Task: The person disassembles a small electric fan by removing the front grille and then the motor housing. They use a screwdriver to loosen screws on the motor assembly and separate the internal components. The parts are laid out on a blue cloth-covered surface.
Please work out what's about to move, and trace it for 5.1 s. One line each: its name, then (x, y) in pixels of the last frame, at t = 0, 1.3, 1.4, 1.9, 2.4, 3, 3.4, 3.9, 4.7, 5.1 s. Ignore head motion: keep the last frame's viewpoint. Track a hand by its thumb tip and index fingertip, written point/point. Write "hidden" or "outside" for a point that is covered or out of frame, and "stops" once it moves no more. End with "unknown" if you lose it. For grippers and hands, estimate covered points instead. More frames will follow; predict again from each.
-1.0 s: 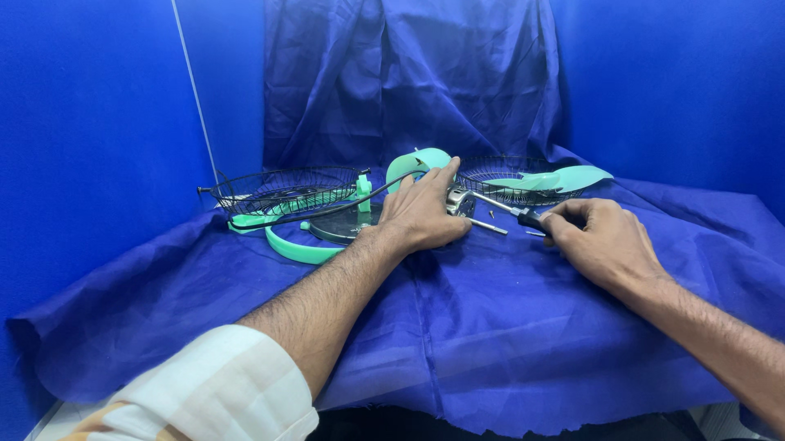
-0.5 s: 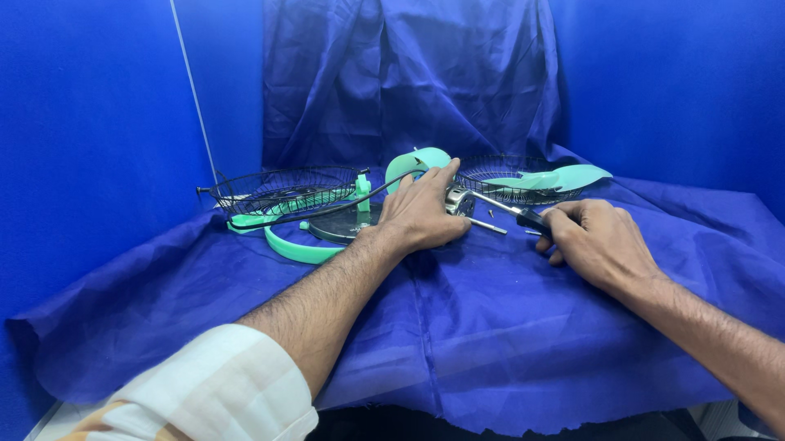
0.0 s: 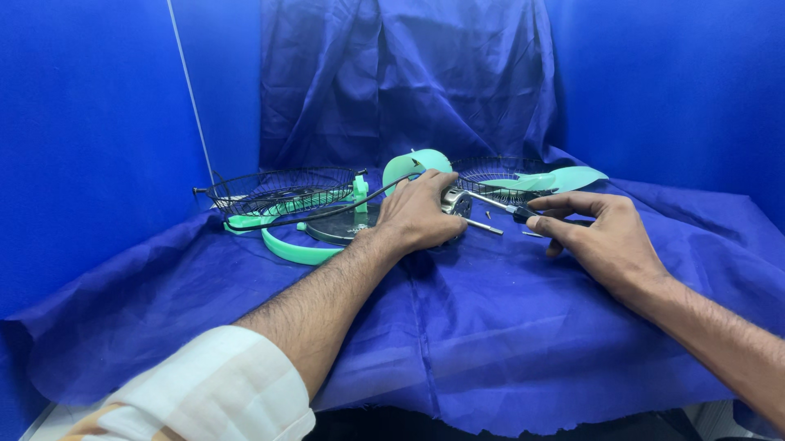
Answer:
left hand: (456, 227)/(452, 172) (455, 227)/(454, 178) (456, 227)/(453, 178) (453, 236)/(444, 158) (467, 202)/(454, 181) stops
right hand: (533, 222)/(530, 210) (537, 218)/(533, 227) (536, 224)/(536, 223) (535, 222)/(530, 221) (540, 218)/(533, 224) (538, 221)/(538, 223) (542, 215)/(536, 238) (540, 220)/(534, 230) (538, 222)/(536, 221) (539, 215)/(534, 235)

